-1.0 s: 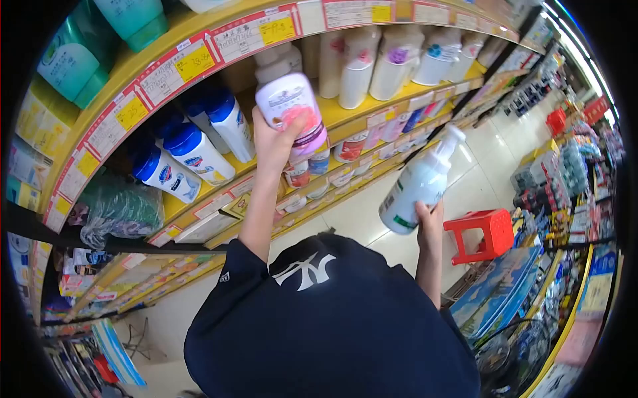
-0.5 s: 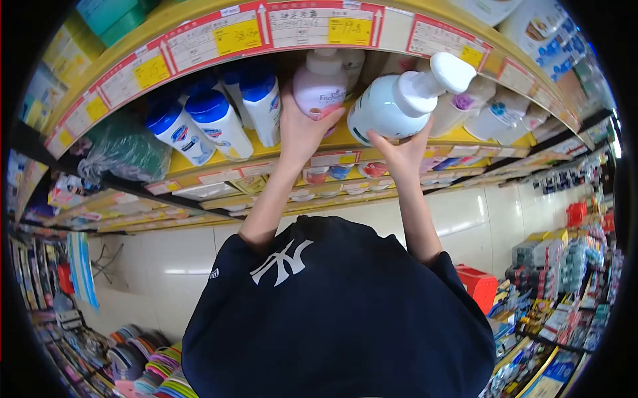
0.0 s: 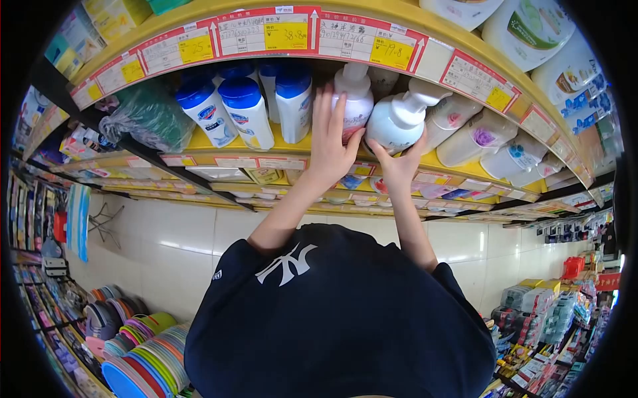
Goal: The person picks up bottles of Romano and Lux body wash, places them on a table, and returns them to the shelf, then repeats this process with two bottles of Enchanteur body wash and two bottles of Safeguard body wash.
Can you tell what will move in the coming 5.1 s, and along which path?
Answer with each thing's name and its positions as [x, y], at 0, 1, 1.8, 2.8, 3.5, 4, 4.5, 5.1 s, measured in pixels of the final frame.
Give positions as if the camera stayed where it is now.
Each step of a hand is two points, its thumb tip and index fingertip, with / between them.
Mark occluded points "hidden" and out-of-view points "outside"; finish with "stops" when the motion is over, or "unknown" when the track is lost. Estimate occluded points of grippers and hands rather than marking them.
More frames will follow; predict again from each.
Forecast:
white Safeguard bottle with blue cap and yellow label: [247, 112] [246, 114] [240, 180] [159, 305] [87, 300] [60, 268] [44, 254] [47, 238]
white Safeguard bottle with blue cap and green label: [294, 104] [286, 113] [321, 164] [199, 278] [95, 278] [67, 253] [49, 241] [48, 229]
left hand: [361, 130]/[344, 95] [270, 138]/[242, 119] [293, 186]/[268, 163] [167, 330]/[170, 293] [90, 313]/[90, 298] [62, 274]/[62, 265] [43, 256]/[46, 251] [46, 236]/[50, 236]
right hand: [373, 140]/[418, 118] [281, 115]/[281, 74] [344, 183]/[346, 157] [185, 254]/[162, 269] [84, 271]/[88, 282] [61, 249]/[64, 256] [45, 237]/[47, 243] [46, 227]/[47, 231]

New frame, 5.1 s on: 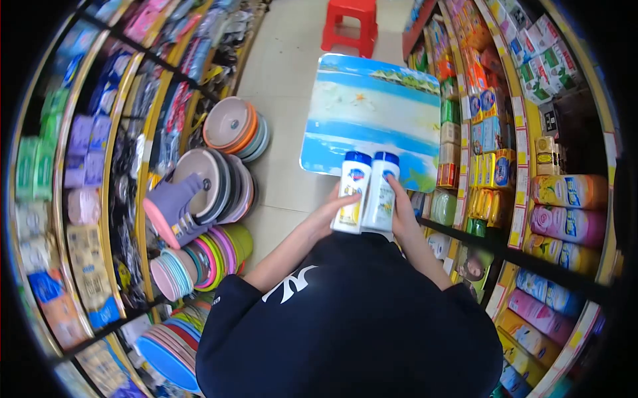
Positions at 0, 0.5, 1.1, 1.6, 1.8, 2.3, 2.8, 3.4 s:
white Safeguard bottle with blue cap and yellow label: [352, 193] [358, 142] [364, 129] [364, 132] stops
white Safeguard bottle with blue cap and green label: [381, 192] [387, 154] [378, 143] stops
left hand: [359, 194]/[358, 183] [364, 147]/[354, 145] [365, 136]/[356, 128] [366, 141]/[357, 129] [366, 141]/[356, 130] [302, 156]/[298, 155] [314, 187]/[313, 187] [327, 166]/[325, 167]
right hand: [389, 177]/[374, 177] [387, 145]/[390, 149] [379, 137]/[384, 138] [378, 136]/[385, 136] [379, 136]/[386, 135] [416, 185]/[417, 184] [402, 206]/[404, 202] [403, 201]/[402, 202]

